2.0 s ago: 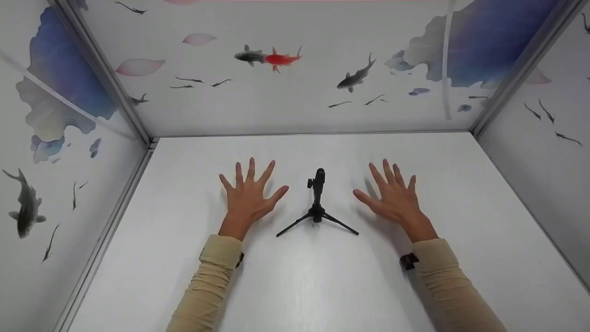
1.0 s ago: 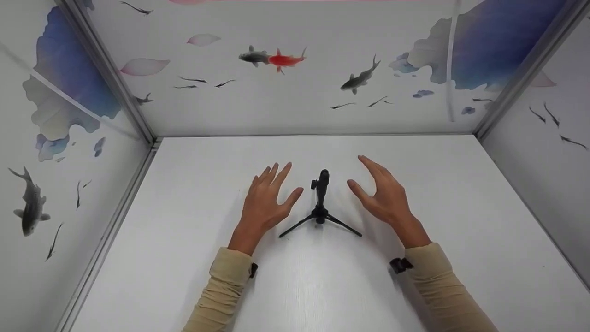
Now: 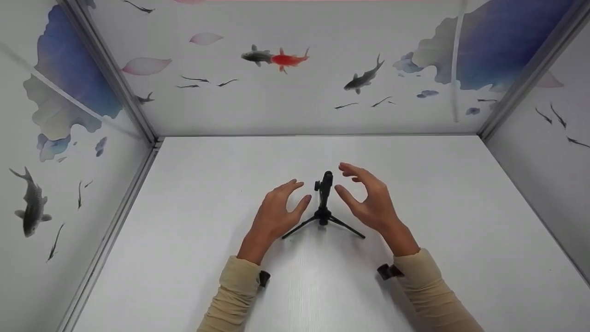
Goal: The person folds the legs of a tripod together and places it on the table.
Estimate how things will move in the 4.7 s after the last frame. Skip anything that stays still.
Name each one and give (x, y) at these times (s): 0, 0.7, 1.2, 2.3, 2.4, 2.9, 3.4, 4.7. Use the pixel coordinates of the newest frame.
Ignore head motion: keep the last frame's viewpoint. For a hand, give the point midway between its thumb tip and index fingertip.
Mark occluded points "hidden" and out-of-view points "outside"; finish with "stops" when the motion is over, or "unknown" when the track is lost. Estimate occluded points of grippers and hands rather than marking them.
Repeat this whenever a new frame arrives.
left hand: (311, 192) (320, 205) (324, 212) (323, 214) (323, 214) (324, 214) (324, 212) (325, 208)
right hand: (343, 178) (334, 183) stops

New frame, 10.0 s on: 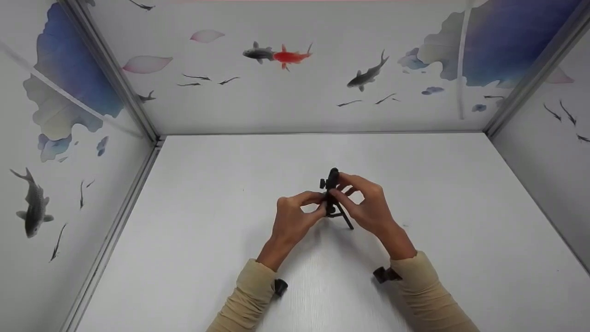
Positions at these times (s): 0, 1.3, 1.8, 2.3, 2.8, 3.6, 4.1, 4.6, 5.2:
left hand: (330, 200) (330, 199) (331, 199) (330, 199) (327, 202) (324, 213) stops
right hand: (337, 186) (337, 185) (337, 186) (337, 186) (345, 183) (339, 216) stops

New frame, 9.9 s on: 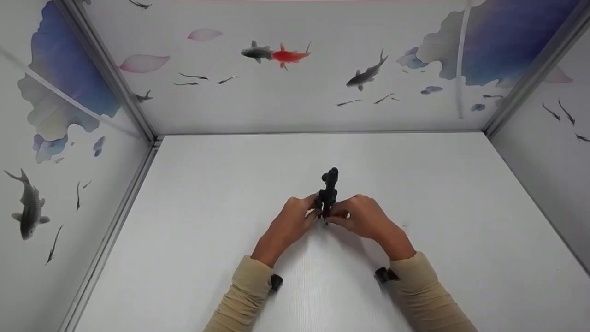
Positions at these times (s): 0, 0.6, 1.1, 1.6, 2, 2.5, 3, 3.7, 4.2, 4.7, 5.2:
left hand: (327, 206) (334, 207) (332, 210) (332, 211) (331, 211) (331, 211) (331, 211) (329, 182) (336, 176) (321, 173) (304, 177)
right hand: (331, 221) (341, 206) (337, 208) (337, 209) (336, 210) (336, 210) (335, 211) (334, 210) (333, 211) (336, 209) (343, 204)

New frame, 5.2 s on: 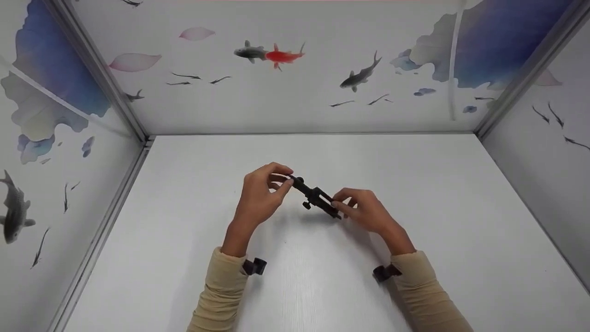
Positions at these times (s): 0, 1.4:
black mini tripod: (313, 196) (310, 210)
left hand: (297, 179) (283, 207)

